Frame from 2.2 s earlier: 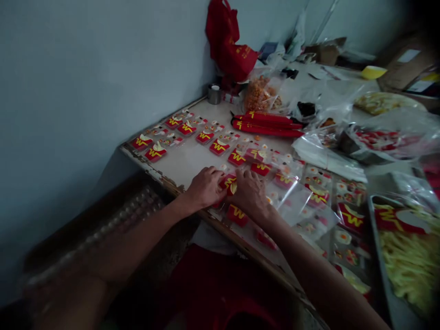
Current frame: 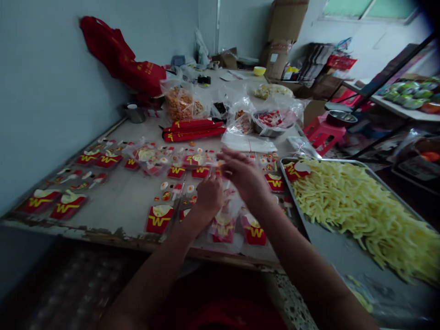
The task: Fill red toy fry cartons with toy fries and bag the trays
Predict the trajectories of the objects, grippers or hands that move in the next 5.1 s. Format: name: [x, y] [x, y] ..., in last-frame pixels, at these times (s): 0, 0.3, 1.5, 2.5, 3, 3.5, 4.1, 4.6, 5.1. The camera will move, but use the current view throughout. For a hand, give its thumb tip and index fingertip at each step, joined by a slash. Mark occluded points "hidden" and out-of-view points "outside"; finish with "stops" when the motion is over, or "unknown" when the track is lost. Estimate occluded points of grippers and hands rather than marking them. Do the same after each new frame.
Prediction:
clear toy tray with red fry carton: [76, 197] [76, 197] [84, 202] [88, 227] [113, 229] [95, 219] [104, 216] [104, 210] [104, 223]
clear plastic bag: [222, 215] [221, 217] [20, 312] [33, 303] [55, 285] [26, 307] [34, 297] [37, 295] [44, 291]
left hand: [223, 191]/[219, 185] [227, 189]/[212, 173] [36, 277]/[28, 292] [58, 272]/[50, 276] [66, 254]/[71, 245] [52, 256]/[60, 249] [51, 273]/[60, 259] [53, 277]/[54, 264] [55, 280]/[58, 263]
right hand: [224, 164]/[223, 155] [274, 137]/[274, 134] [98, 208]/[59, 206] [102, 237]/[64, 218] [127, 237]/[86, 232] [99, 236]/[77, 208] [106, 232]/[86, 205] [110, 225]/[80, 198] [105, 239]/[83, 211]

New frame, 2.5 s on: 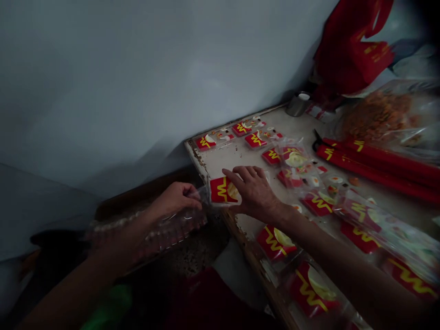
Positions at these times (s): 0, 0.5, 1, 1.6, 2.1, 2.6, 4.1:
clear toy tray with red fry carton: [229, 190] [240, 207] [236, 187] [241, 190] [250, 189] [242, 199] [251, 182]
clear plastic bag: [186, 213] [193, 209] [181, 210] [184, 207] [189, 209] [193, 212] [244, 183]
left hand: [202, 206]/[196, 202] [210, 198]/[210, 189] [206, 194]/[206, 187] [199, 203]/[201, 193] [203, 211]/[200, 196] [204, 217]/[205, 200] [239, 182]/[238, 177]
right hand: [229, 204]/[224, 171] [243, 223]/[226, 192] [231, 204]/[234, 170] [236, 205]/[239, 172] [247, 207]/[251, 170] [236, 214]/[241, 179] [244, 202]/[262, 171]

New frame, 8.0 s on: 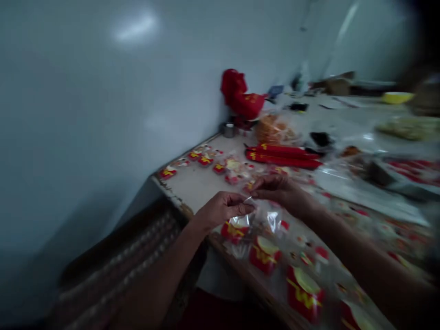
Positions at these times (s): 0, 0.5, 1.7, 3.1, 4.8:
clear toy tray with red fry carton: [172, 169] [169, 171] [173, 185] [200, 188] [225, 167]
clear plastic bag: [251, 223] [136, 223] [147, 226] [193, 188] [223, 165]
left hand: [257, 210]/[255, 209] [142, 207]/[139, 214] [160, 215]/[157, 215] [190, 189]/[189, 188] [223, 163]/[210, 157]
right hand: [250, 196]/[250, 194] [176, 177]/[161, 165] [177, 195]/[161, 176] [197, 208]/[203, 182] [236, 165]/[238, 170]

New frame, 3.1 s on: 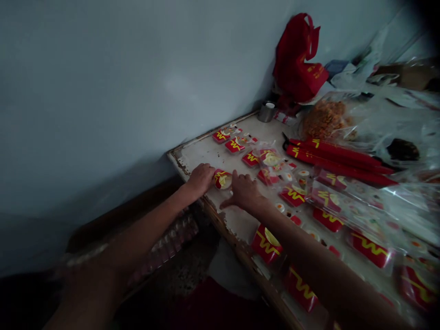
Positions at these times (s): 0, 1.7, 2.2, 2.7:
clear toy tray with red fry carton: hidden hidden [271, 168] [326, 180]
clear toy tray with red fry carton: [271, 159] [271, 159] [270, 162] [320, 172]
clear toy tray with red fry carton: [228, 181] [272, 165] [274, 155] [326, 164]
clear plastic bag: hidden hidden [271, 168] [326, 180]
clear plastic bag: [271, 159] [271, 159] [270, 162] [320, 172]
clear plastic bag: [223, 182] [272, 165] [273, 154] [326, 164]
left hand: [215, 179]/[213, 178] [271, 159]/[253, 146] [276, 155]/[256, 147] [330, 173]/[319, 165]
right hand: [223, 206]/[232, 174] [290, 165]/[291, 173] unknown

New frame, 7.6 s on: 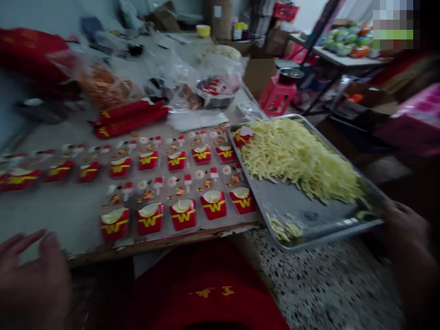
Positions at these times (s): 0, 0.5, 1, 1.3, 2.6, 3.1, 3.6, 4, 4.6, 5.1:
bunch of clear plastic bags: [197, 119] [197, 119] [197, 119] [197, 119] [196, 118] [197, 119] [193, 118] [188, 113] [160, 116] [105, 122]

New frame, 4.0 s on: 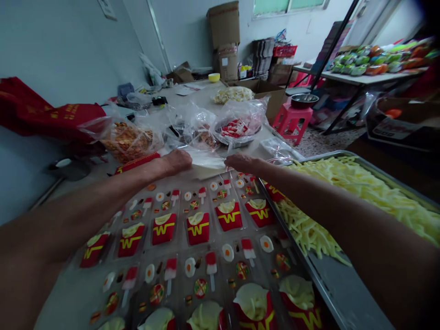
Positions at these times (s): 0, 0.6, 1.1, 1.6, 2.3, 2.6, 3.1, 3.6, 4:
bunch of clear plastic bags: [206, 160] [176, 180] [97, 233] outside outside outside [88, 313] [205, 265] [214, 259]
right hand: [232, 165]/[229, 167] [221, 166]/[218, 159] [113, 255]/[126, 226] outside outside/[120, 328] outside outside/[121, 300] outside outside

